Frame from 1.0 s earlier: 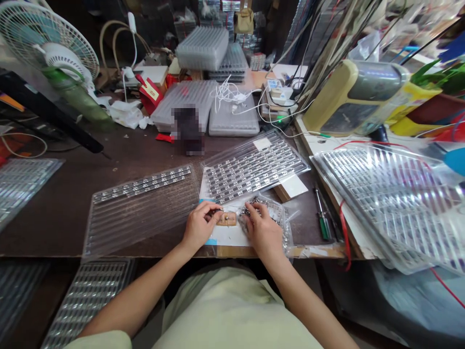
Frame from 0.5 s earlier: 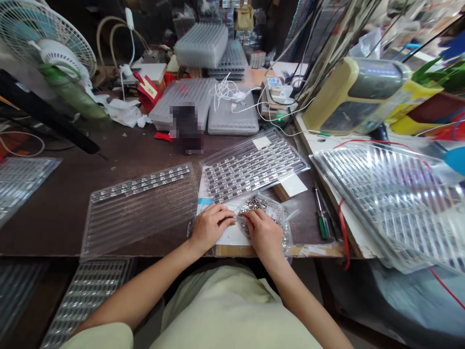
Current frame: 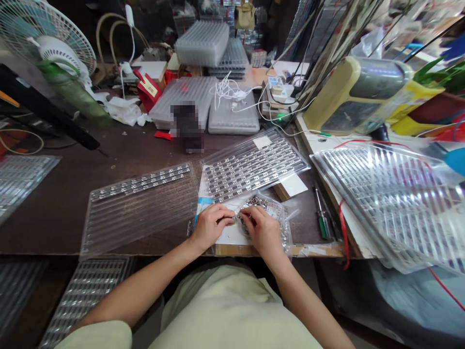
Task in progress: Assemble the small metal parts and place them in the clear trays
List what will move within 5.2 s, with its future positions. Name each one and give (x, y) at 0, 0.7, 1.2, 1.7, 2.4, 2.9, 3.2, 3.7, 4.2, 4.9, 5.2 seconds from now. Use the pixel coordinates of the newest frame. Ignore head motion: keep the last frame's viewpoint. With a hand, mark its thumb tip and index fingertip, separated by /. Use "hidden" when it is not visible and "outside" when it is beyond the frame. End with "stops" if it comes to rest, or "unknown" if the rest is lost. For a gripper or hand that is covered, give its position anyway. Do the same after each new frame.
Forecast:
small metal hinge piece: (231, 218) (182, 169) (181, 173) hidden hidden hidden hidden hidden hidden hidden hidden
small metal hinge piece: hidden hidden hidden hidden hidden (204, 169) (214, 217) (221, 216) (221, 214) (212, 211) (229, 215)
left hand: (232, 216)/(235, 215) (189, 170)/(188, 168) (182, 176)/(184, 172) (246, 236)/(249, 229) (213, 200)/(219, 197) (206, 175)/(207, 174) (212, 221)/(217, 218) (225, 217)/(226, 214) (221, 214)/(223, 212) (218, 209)/(220, 207) (232, 216)/(234, 213)
right hand: (241, 213)/(239, 213) (225, 216)/(222, 215) (234, 250)/(234, 243) (261, 225)/(260, 222) (251, 218)/(248, 216) (255, 212)/(247, 211) (237, 209)/(233, 209) (236, 210)/(231, 211) (228, 215)/(228, 215) (242, 219)/(240, 212) (247, 215)/(243, 213)

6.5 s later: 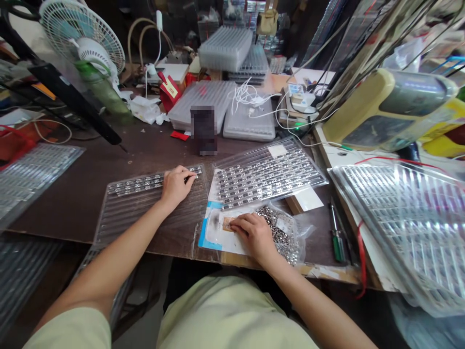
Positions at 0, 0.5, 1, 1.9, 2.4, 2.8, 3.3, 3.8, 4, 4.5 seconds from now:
small metal hinge piece: hidden hidden (210, 185) (228, 225) (221, 217) (234, 222) (239, 224) (193, 175) (187, 177) hidden
left hand: (194, 176)/(195, 175) (199, 173)/(200, 173) (212, 188)/(215, 183) (234, 225)/(237, 221) (227, 216)/(228, 214) (238, 222)/(239, 218) (243, 226)/(244, 223) (201, 176)/(201, 176) (192, 175)/(192, 175) (221, 170)/(219, 172)
right hand: (232, 224)/(230, 224) (235, 224)/(231, 217) (258, 227)/(257, 227) (257, 226)/(251, 227) (233, 223)/(230, 218) (258, 227)/(257, 224) (263, 223)/(255, 219) (239, 225)/(240, 226) (233, 224)/(232, 224) (232, 224)/(228, 221)

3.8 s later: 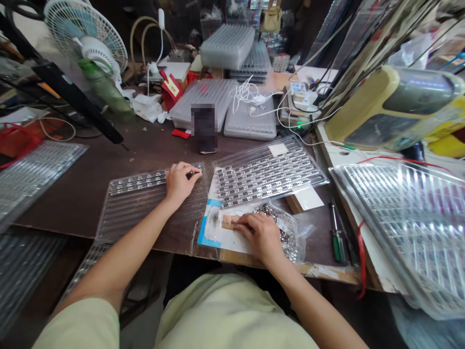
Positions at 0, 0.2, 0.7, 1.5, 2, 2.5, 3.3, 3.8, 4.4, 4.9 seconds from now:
small metal hinge piece: hidden hidden (218, 171) (224, 220) (227, 222) (220, 214) (238, 224) (202, 176) hidden hidden
small metal hinge piece: hidden hidden hidden hidden hidden hidden hidden hidden (216, 169) (215, 187)
left hand: (202, 174)/(201, 174) (192, 174)/(192, 174) (221, 168)/(220, 171) (229, 221)/(230, 219) (234, 224)/(237, 220) (226, 214)/(228, 212) (242, 224)/(243, 221) (210, 179)/(209, 178) (216, 168)/(217, 168) (218, 190)/(221, 185)
right hand: (238, 223)/(239, 224) (232, 222)/(231, 222) (232, 222)/(228, 219) (263, 224)/(259, 226) (261, 221)/(253, 219) (231, 221)/(230, 221) (258, 224)/(257, 225) (243, 223)/(240, 223) (232, 222)/(228, 219) (252, 227)/(252, 215)

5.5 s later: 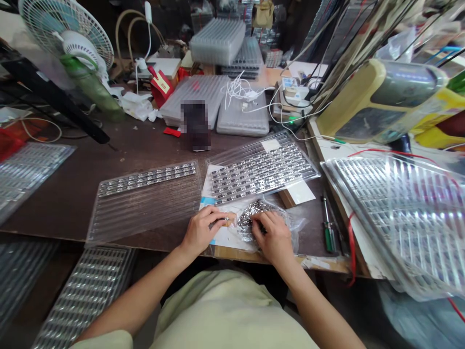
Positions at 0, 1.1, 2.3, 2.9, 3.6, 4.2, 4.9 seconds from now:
small metal hinge piece: (220, 220) (215, 214) (232, 219) (171, 181) (164, 183) (159, 185) (159, 185)
small metal hinge piece: hidden hidden hidden hidden (204, 181) (221, 219) (216, 214)
left hand: (225, 220)/(229, 215) (221, 215)/(225, 212) (235, 222)/(238, 218) (180, 177)/(179, 177) (205, 186)/(209, 182) (226, 219)/(230, 215) (221, 215)/(224, 212)
right hand: (255, 220)/(251, 220) (233, 217)/(233, 218) (251, 220)/(250, 220) (229, 221)/(231, 222) (245, 222)/(246, 211) (254, 219)/(250, 218) (231, 219)/(232, 220)

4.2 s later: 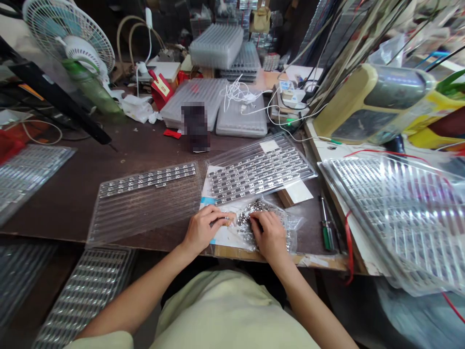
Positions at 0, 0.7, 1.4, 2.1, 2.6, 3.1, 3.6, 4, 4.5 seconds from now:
small metal hinge piece: (221, 219) (216, 214) (231, 218) (219, 204) (178, 181) hidden hidden hidden hidden
small metal hinge piece: hidden hidden hidden hidden hidden (203, 181) (220, 217) (222, 219) (216, 215)
left hand: (226, 219)/(230, 215) (221, 214)/(224, 212) (233, 219)/(236, 216) (221, 204)/(224, 201) (186, 178)/(188, 178) (204, 185)/(209, 182) (226, 219)/(227, 215) (228, 219)/(230, 216) (223, 215)/(225, 213)
right hand: (253, 218)/(249, 218) (231, 219)/(232, 219) (244, 222)/(246, 218) (250, 219)/(244, 215) (226, 218)/(225, 218) (242, 221)/(243, 211) (251, 219)/(251, 220) (250, 219)/(249, 220) (229, 219)/(231, 219)

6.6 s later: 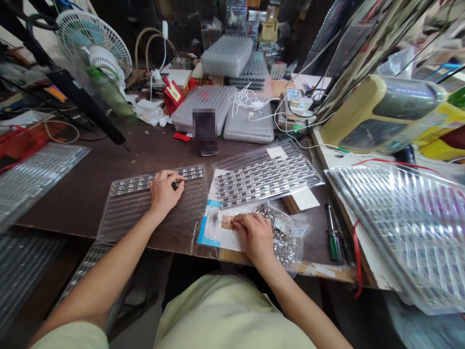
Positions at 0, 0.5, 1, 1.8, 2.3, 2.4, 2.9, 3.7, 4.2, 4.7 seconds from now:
small metal hinge piece: hidden (215, 174) (214, 217) (216, 218) (227, 222) (227, 222) (223, 215) (221, 214) (238, 221) (227, 208)
left hand: (186, 181)/(187, 180) (218, 176)/(218, 175) (219, 219)/(220, 214) (223, 219)/(225, 216) (233, 224)/(236, 219) (234, 224)/(236, 219) (228, 217)/(230, 214) (229, 214)/(230, 212) (242, 225)/(245, 221) (229, 206)/(232, 204)
right hand: (236, 220)/(235, 221) (230, 221)/(229, 222) (231, 222)/(227, 219) (237, 222)/(240, 212) (256, 222)/(254, 222) (258, 223)/(254, 222) (235, 221)/(236, 221) (249, 224)/(250, 215) (257, 223)/(253, 222) (252, 220)/(247, 218)

